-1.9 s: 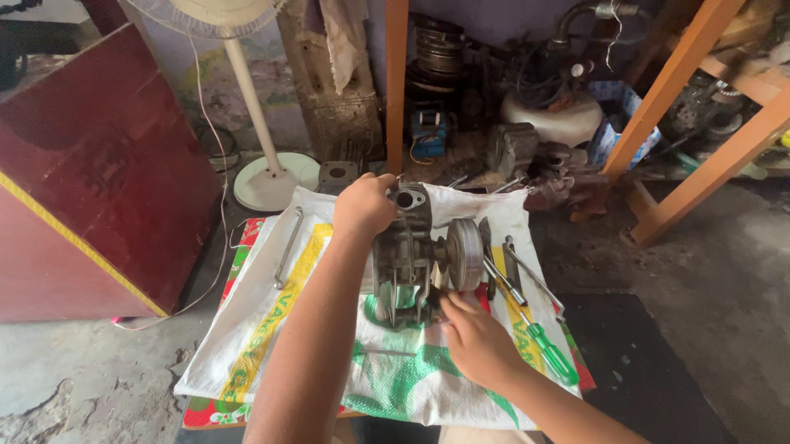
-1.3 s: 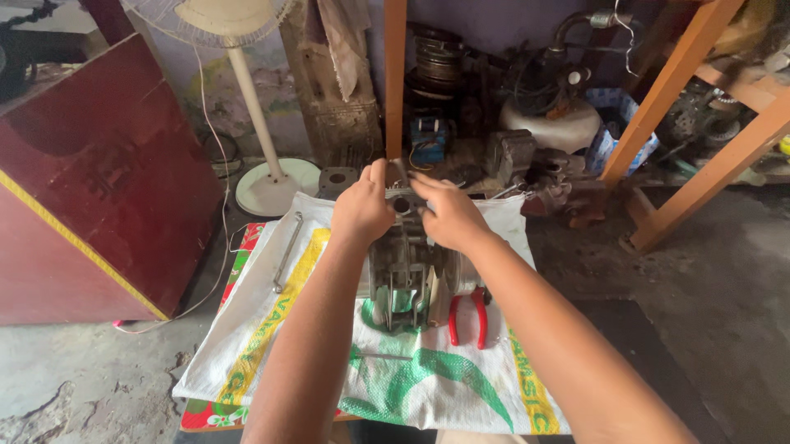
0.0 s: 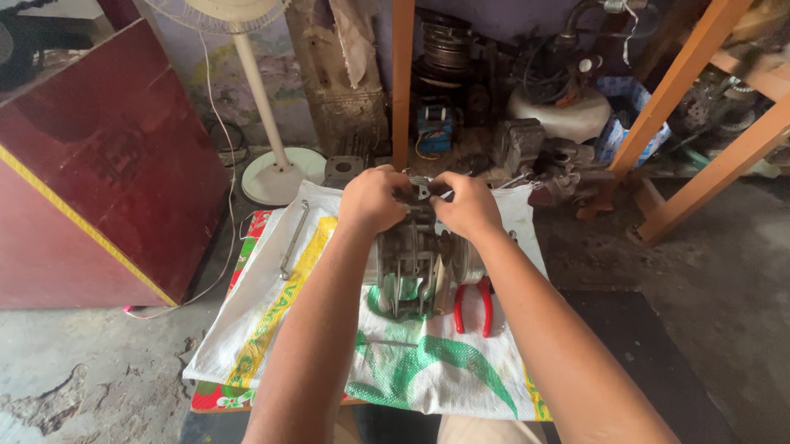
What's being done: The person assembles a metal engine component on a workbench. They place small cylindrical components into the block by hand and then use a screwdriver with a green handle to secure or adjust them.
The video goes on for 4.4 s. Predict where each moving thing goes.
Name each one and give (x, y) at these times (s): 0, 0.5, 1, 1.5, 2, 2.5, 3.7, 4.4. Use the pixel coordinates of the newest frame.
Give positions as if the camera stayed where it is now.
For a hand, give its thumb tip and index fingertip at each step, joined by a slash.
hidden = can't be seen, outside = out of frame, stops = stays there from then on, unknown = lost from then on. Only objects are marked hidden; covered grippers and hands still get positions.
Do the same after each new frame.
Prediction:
left hand: (400, 207)/(407, 195) (394, 191)/(397, 182) (401, 190)/(398, 177) (402, 201)/(407, 184) (406, 195)/(406, 178) (405, 190)/(405, 173) (412, 205)/(417, 171) (415, 200)/(414, 176)
right hand: (434, 201)/(433, 186) (428, 204)/(424, 180) (428, 206)/(425, 179) (418, 209)/(417, 182) (422, 191)/(417, 168) (419, 186)/(424, 176) (416, 199)/(425, 186) (417, 190)/(428, 185)

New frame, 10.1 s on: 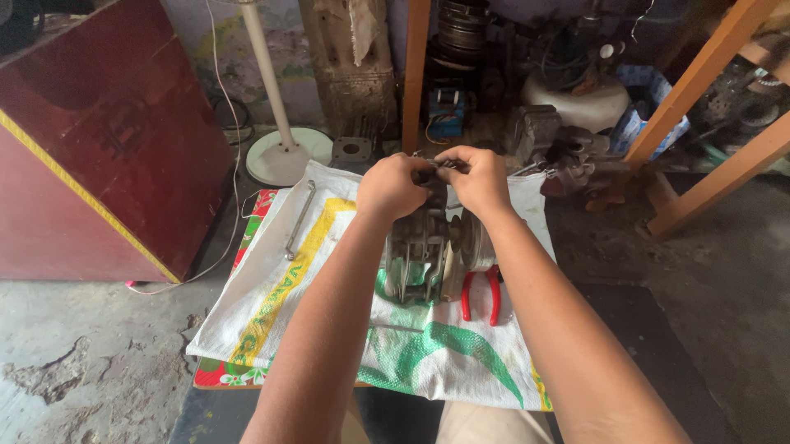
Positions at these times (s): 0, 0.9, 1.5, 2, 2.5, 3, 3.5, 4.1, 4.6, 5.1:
left hand: (430, 196)/(431, 168) (426, 180)/(424, 171) (432, 194)/(426, 174) (428, 189)/(427, 173) (429, 188)/(427, 173) (429, 184)/(426, 172) (428, 181)/(428, 169) (420, 178)/(426, 168) (430, 183)/(426, 168) (427, 185)/(426, 169)

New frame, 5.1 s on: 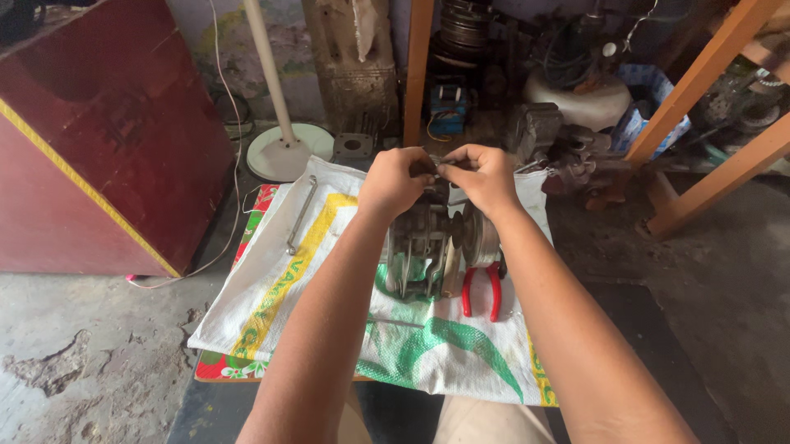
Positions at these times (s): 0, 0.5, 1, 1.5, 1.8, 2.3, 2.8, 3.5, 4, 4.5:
small metal engine part: (438, 163) (431, 158) (427, 160) stops
left hand: (430, 180)/(429, 164) (427, 159)/(410, 147) (414, 166)/(405, 156) (412, 166)/(407, 156) stops
right hand: (441, 169)/(443, 163) (444, 172)/(438, 153) (448, 163)/(454, 150) (436, 169)/(442, 154) (438, 169)/(438, 158) (433, 171)/(434, 154) (434, 170)/(441, 158) stops

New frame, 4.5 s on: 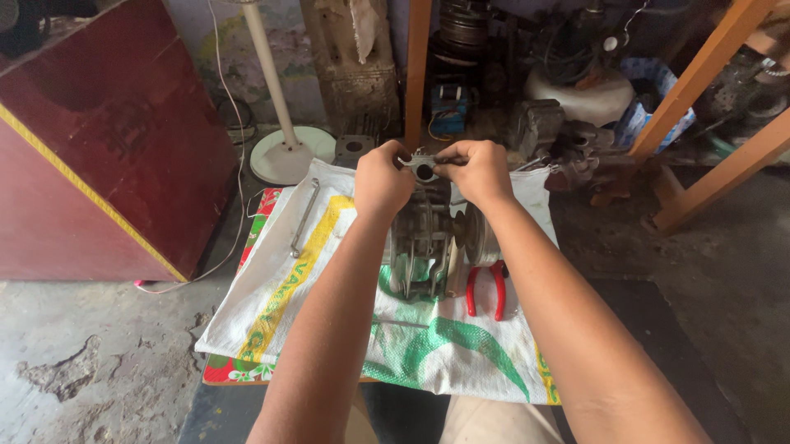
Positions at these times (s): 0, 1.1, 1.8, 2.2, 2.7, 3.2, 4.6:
small metal engine part: (422, 162) (422, 161) (411, 161) (418, 161) (416, 163) (411, 166) (402, 167)
left hand: (404, 168)/(406, 155) (407, 176)/(404, 163) (407, 177)/(403, 160) (399, 178)/(401, 159) (400, 180)/(401, 160) (402, 183)/(401, 169) (398, 180)/(401, 170)
right hand: (436, 170)/(439, 157) (434, 168)/(438, 160) (448, 150)/(449, 134) (434, 172)/(433, 162) (433, 177)/(429, 165) (423, 182)/(416, 172) (407, 169)/(406, 160)

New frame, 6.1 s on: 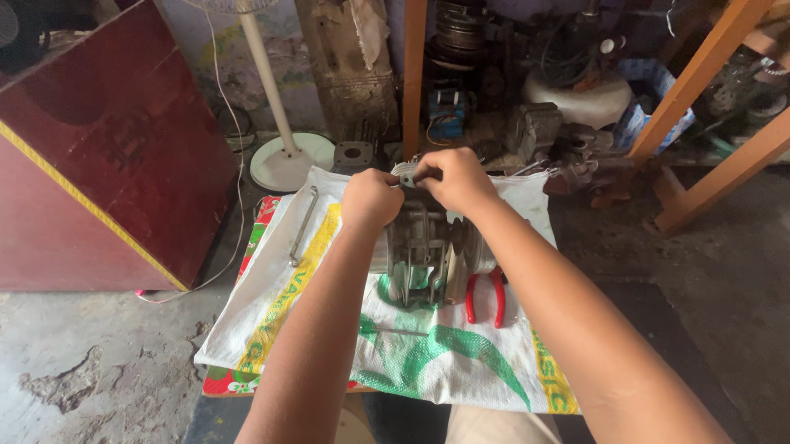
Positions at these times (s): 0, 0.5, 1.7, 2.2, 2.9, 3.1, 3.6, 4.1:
right hand: (423, 180)/(418, 172) (432, 167)/(435, 158) (428, 177)/(413, 167) (412, 176)/(407, 169) (406, 179)/(405, 175) (407, 173)/(409, 171) (407, 176)/(405, 175) (412, 172)/(411, 172)

